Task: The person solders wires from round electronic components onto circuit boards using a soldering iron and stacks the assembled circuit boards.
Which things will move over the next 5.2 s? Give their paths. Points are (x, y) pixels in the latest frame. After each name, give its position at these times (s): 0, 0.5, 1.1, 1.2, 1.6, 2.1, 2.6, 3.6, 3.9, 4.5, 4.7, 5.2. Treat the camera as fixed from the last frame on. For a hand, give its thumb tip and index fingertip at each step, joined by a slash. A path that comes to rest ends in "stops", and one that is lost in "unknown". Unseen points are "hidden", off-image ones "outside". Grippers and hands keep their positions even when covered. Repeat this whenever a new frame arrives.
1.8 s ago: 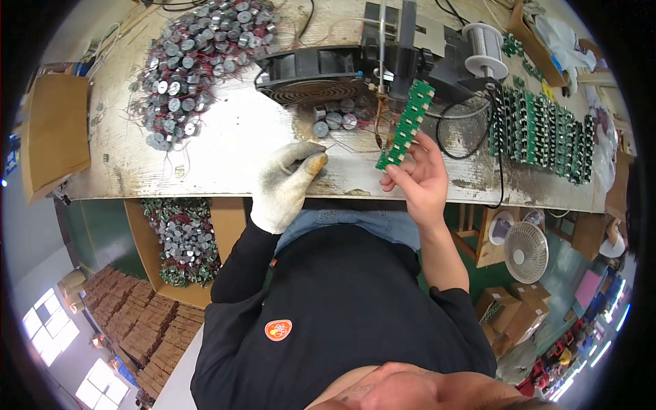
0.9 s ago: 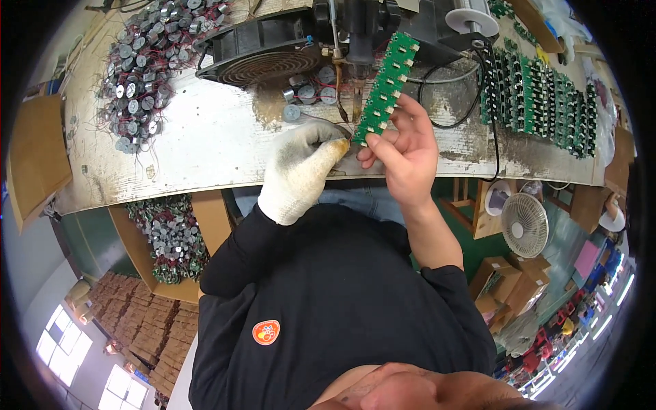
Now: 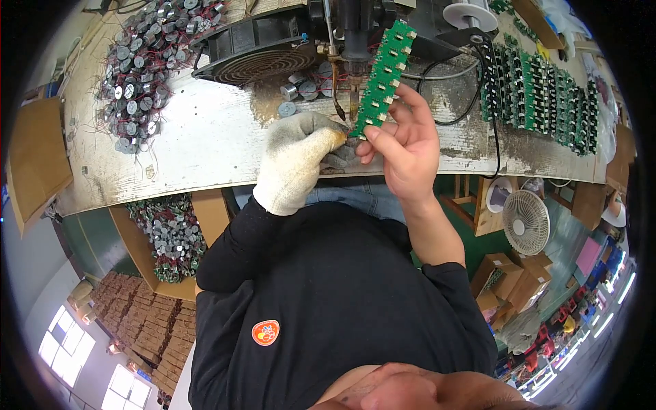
green circuit board strip: (382, 81) (383, 85) (382, 87) (383, 86) (384, 87) (382, 88) (399, 160) (423, 130) (440, 99) (359, 27) (360, 18) (366, 25)
round silver wired component: (287, 110) (286, 109) (286, 110) (285, 109) (285, 111) (284, 108) (321, 146) hidden hidden hidden hidden hidden
left hand: (335, 130)/(342, 136) (337, 136)/(343, 142) (331, 133)/(337, 137) (331, 130)/(337, 136) (332, 130)/(338, 138) (329, 129)/(336, 136) (337, 197)/(335, 181) (425, 125)/(429, 117) (448, 96)/(453, 98) (360, 20)/(373, 23) outside/(376, 2) (411, 28)/(418, 31)
right hand: (372, 131)/(389, 87) (371, 134)/(388, 91) (370, 137)/(387, 91) (369, 137)/(386, 91) (370, 138)/(389, 92) (368, 139)/(387, 94) (392, 208)/(398, 157) (489, 143)/(478, 148) (486, 101)/(474, 111) (449, 42)/(446, 52) (451, 28)/(440, 40) (451, 34)/(442, 39)

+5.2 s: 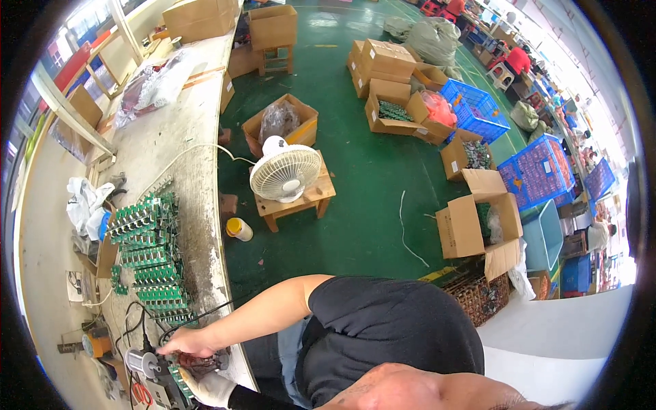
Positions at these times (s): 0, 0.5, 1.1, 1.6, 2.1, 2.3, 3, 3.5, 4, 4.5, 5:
green circuit board strip: (181, 383) (180, 380) (181, 374) (184, 364) (195, 344) (226, 403) hidden hidden hidden hidden hidden
left hand: (172, 357)/(172, 348) (177, 372)/(175, 363) (182, 367)/(177, 355) (189, 368)/(185, 351) (203, 349)/(193, 340) (239, 396)/(239, 390) outside outside outside outside outside
right hand: (163, 350)/(169, 351) (163, 359)/(165, 355) (171, 364)/(164, 347) (175, 360)/(169, 347) (210, 339)/(183, 320) (202, 314)/(190, 310) (208, 340)/(201, 335) (232, 330)/(227, 329) (228, 336)/(231, 336) (194, 342)/(195, 340) (164, 281)/(154, 273)

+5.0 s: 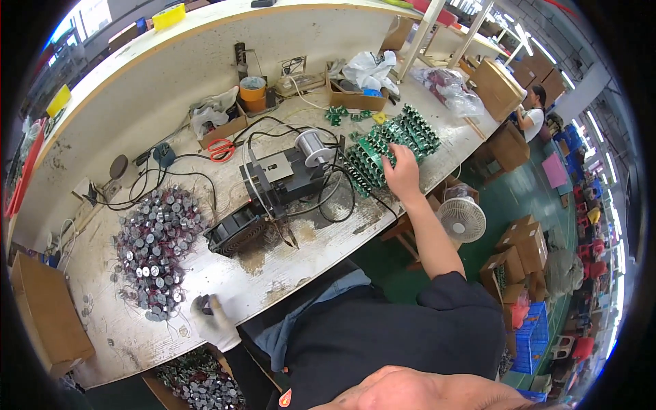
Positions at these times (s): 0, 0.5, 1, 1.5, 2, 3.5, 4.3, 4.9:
green circuit board strip: (387, 156) (395, 141) (340, 224) (330, 221) (336, 238) (316, 266) (316, 270) (315, 271)
round silver wired component: hidden hidden hidden (219, 289) (242, 281) (269, 274) (266, 269) (264, 269)
left hand: (208, 299)/(201, 297) (213, 301)/(205, 302) (204, 300)/(197, 294) (238, 283)/(233, 274) (268, 276)/(265, 271) (302, 266)/(301, 265) (296, 262)/(294, 266) (295, 264)/(294, 268)
right hand: (384, 159)/(388, 149) (399, 150)/(400, 144) (351, 224)/(348, 215) (335, 225)/(333, 212) (330, 232)/(327, 220) (314, 261)/(307, 243) (315, 266)/(309, 246) (314, 267)/(309, 249)

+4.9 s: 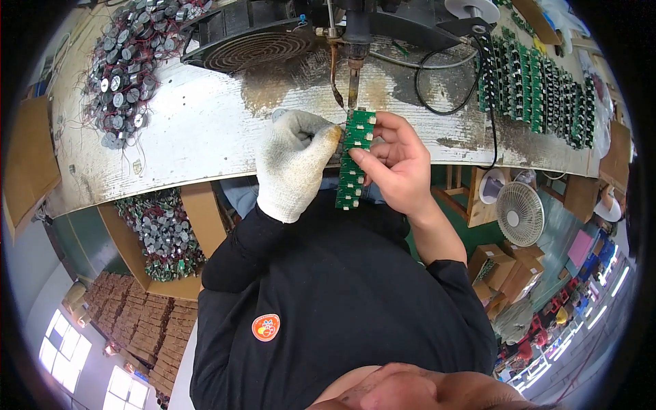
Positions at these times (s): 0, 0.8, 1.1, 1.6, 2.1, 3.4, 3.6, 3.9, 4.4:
left hand: (330, 131)/(326, 135) (332, 132)/(326, 132) (332, 128)/(327, 126) (330, 123)/(324, 124) (332, 127)/(327, 126) (333, 125)/(334, 124) stops

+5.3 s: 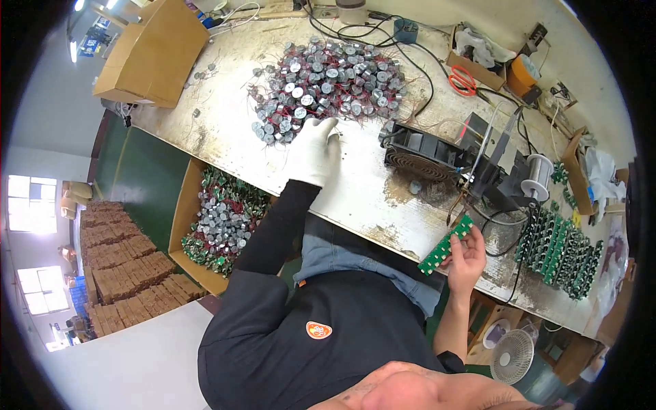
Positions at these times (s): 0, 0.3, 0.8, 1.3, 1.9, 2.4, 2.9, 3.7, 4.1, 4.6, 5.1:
green circuit board strip: (446, 245) (444, 246) (445, 241) (446, 242) (446, 241) (443, 242) (439, 243) (435, 249) stops
round silver wired component: hidden hidden (347, 171) (347, 164) (347, 157) (367, 179) (387, 203) (408, 208) (411, 212) stops
left hand: (334, 137)/(335, 123) (339, 143)/(336, 138) (360, 199)/(361, 189) (349, 182)/(350, 171) (342, 138)/(326, 136) (377, 183)/(368, 174) (407, 226)/(409, 226) (427, 242)/(424, 240) stops
right hand: (454, 239)/(468, 224) (449, 244)/(467, 224) (446, 245)/(464, 223) (447, 246)/(464, 224) (447, 245)/(464, 224) (442, 248)/(461, 224) (438, 253)/(456, 222) (432, 262)/(456, 233) (432, 268)/(461, 239) stops

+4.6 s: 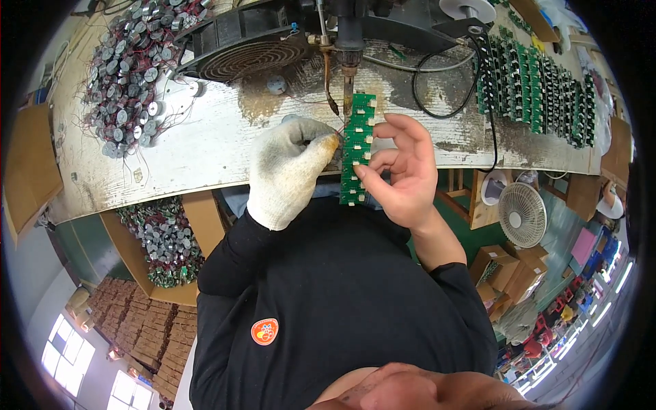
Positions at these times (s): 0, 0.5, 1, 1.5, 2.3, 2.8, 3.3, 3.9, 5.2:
green circuit board strip: (357, 149) (356, 152) (355, 153) (357, 153) (363, 127) (361, 129) (357, 128) (356, 131) (356, 134)
round silver wired component: (290, 120) (294, 120) (293, 119) (288, 115) (280, 108) stops
left hand: (331, 138)/(333, 141) (330, 140)/(332, 144) (329, 137)/(332, 141) (331, 134)/(333, 140) (202, 118)/(187, 114) (177, 86)/(179, 72) (182, 123)/(197, 106) (269, 131)/(272, 118) (323, 127)/(326, 131)
right hand: (362, 172)/(389, 113) (360, 174)/(388, 118) (359, 177)/(386, 121) (361, 176)/(390, 120) (367, 144)/(393, 99) (364, 145)/(390, 99) (361, 143)/(388, 97) (360, 148)/(380, 103) (359, 157)/(384, 106)

